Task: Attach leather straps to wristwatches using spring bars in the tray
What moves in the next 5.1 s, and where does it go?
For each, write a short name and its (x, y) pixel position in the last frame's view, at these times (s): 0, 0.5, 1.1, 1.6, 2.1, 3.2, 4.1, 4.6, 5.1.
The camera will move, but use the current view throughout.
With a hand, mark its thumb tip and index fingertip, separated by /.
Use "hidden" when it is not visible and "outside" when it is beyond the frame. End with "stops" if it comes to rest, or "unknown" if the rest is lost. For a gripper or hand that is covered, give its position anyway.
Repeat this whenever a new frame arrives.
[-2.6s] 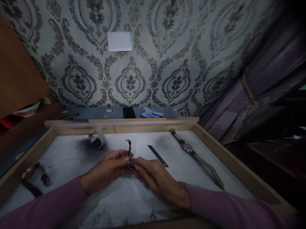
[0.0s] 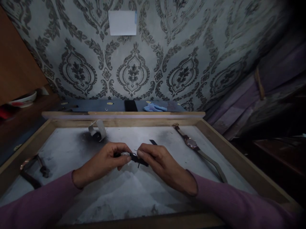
thin silver spring bar tool: (136, 151) (141, 155) hidden hidden hidden hidden hidden hidden hidden
right hand: (137, 151)/(144, 164) (139, 149)/(141, 159) (136, 158)/(137, 168) (137, 154)/(140, 168) (138, 154)/(140, 165) (137, 156)/(137, 167) (138, 155)/(137, 165) (138, 157)/(137, 165) (139, 158)/(144, 169)

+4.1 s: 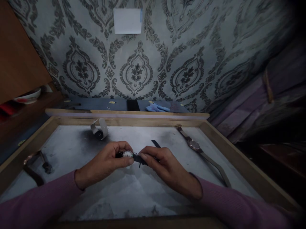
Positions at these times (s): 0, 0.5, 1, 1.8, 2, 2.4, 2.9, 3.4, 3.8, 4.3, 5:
small white-dial watch with black strap: (128, 155) (128, 156) (128, 158) (131, 159) (131, 159) (131, 161) (131, 162) (131, 161) (131, 159) (131, 156) (131, 155)
short black leather strap with buckle: (140, 160) (140, 161) (139, 163) (138, 165) (138, 163) (139, 167) (139, 166) (138, 165) (140, 165) (140, 161) (140, 159)
left hand: (137, 160)/(133, 158) (137, 161)/(133, 159) (138, 162)/(137, 165) (135, 160)/(130, 170) (136, 159)/(132, 170) (138, 162)/(135, 173) (137, 164)/(137, 173) (137, 163)/(137, 170) (136, 160)/(137, 168) (137, 156)/(136, 164) (138, 156)/(134, 163)
right hand: (140, 155)/(138, 164) (139, 156)/(139, 165) (141, 158)/(145, 170) (138, 160)/(143, 171) (138, 157)/(140, 170) (138, 162)/(145, 175) (139, 164)/(147, 177) (138, 164)/(144, 175) (138, 163)/(148, 175) (139, 157)/(144, 171) (140, 156)/(150, 170)

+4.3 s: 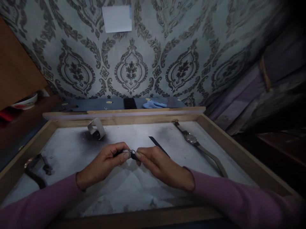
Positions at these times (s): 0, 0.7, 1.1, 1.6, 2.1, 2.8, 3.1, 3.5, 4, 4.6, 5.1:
left hand: (132, 153)/(132, 161) (133, 152)/(130, 160) (132, 153)/(131, 160) (134, 155)/(134, 162) (132, 152)/(132, 159) (133, 151)/(131, 159) (133, 152)/(131, 159) (132, 153)/(131, 161) (132, 157)/(134, 165) (134, 161)/(133, 169) (132, 158)/(133, 165)
right hand: (134, 153)/(140, 167) (135, 152)/(146, 165) (136, 153)/(146, 164) (135, 155)/(149, 166) (136, 153)/(147, 165) (134, 153)/(147, 164) (133, 153)/(146, 165) (134, 154)/(146, 165) (135, 157)/(146, 168) (140, 163)/(142, 170) (135, 158)/(143, 171)

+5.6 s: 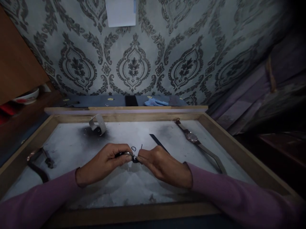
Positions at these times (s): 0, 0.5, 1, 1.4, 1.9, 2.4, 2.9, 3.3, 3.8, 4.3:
small white-dial watch with black strap: (128, 155) (129, 156) (129, 152) (128, 151) (126, 146) (123, 147) (120, 140) (118, 137) (120, 140) (121, 140)
short black leather strap with buckle: (136, 160) (135, 161) (136, 157) (134, 158) (138, 151) (138, 151) (138, 146) (140, 142) (141, 141) (143, 140)
left hand: (134, 157)/(134, 166) (135, 158)/(131, 166) (135, 152)/(135, 158) (133, 152)/(133, 157) (128, 152)/(130, 151) (135, 153)/(128, 154) (129, 142)/(127, 145) (126, 138)/(124, 137) (128, 140)/(122, 137) (128, 140)/(125, 138)
right hand: (137, 159)/(144, 169) (140, 160)/(142, 167) (137, 155)/(145, 165) (137, 154)/(145, 164) (138, 149)/(146, 158) (137, 150)/(144, 159) (139, 142)/(146, 152) (140, 139)/(147, 149) (142, 138)/(144, 146) (142, 138)/(143, 144)

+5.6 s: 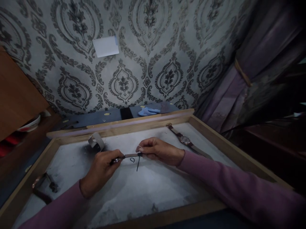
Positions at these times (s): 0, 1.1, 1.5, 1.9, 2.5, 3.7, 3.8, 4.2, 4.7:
small white-dial watch with black strap: (116, 160) (128, 178) (124, 205) outside (117, 169) (127, 164) (127, 164) (127, 161) (128, 160)
short black leather strap with buckle: (132, 155) (127, 160) (88, 166) (68, 153) (69, 157) stops
thin silver spring bar tool: hidden (131, 154) (85, 160) (98, 163) (122, 166) (131, 160) (131, 160) (132, 160) (133, 158)
left hand: (122, 159)/(123, 162) (132, 184)/(134, 185) (123, 216)/(129, 216) outside (120, 170)/(117, 174) (131, 164)/(130, 173) (131, 164)/(130, 173) (128, 162)/(129, 169) (129, 164)/(126, 165)
right hand: (137, 150)/(138, 153) (131, 157)/(132, 159) (92, 163)/(92, 164) (68, 155)/(66, 156) (124, 161)/(125, 168) (133, 162)/(134, 172) (133, 162)/(133, 172) (134, 161)/(133, 169) (131, 157)/(133, 163)

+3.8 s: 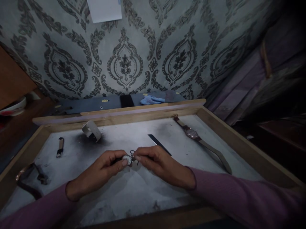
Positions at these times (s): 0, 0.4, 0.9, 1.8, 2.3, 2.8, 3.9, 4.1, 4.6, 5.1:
small white-dial watch with black strap: (127, 160) (127, 156) (129, 154) (126, 156) (114, 168) (115, 160) (127, 154) (133, 155) (137, 154) (134, 153)
short black leather strap with buckle: (60, 147) (60, 147) (60, 147) (60, 147) (60, 147) (60, 147) hidden hidden (124, 149) (120, 152)
thin silver spring bar tool: (134, 159) (134, 157) (136, 155) (138, 151) (129, 155) (118, 182) stops
left hand: (132, 160)/(131, 170) (129, 157)/(129, 164) (130, 159)/(126, 160) (128, 159)/(124, 158) (113, 175)/(111, 170) (118, 170)/(113, 164) (59, 143)/(61, 144) (59, 142)/(61, 142) (126, 148)/(122, 154) (124, 150)/(122, 155)
right hand: (134, 158)/(134, 169) (136, 156)/(134, 164) (133, 152)/(134, 158) (140, 149)/(136, 152) (131, 153)/(125, 152) (124, 156)/(126, 165) (127, 158)/(132, 154) (132, 163)/(135, 156) (135, 156)/(132, 154) (133, 154)/(132, 155)

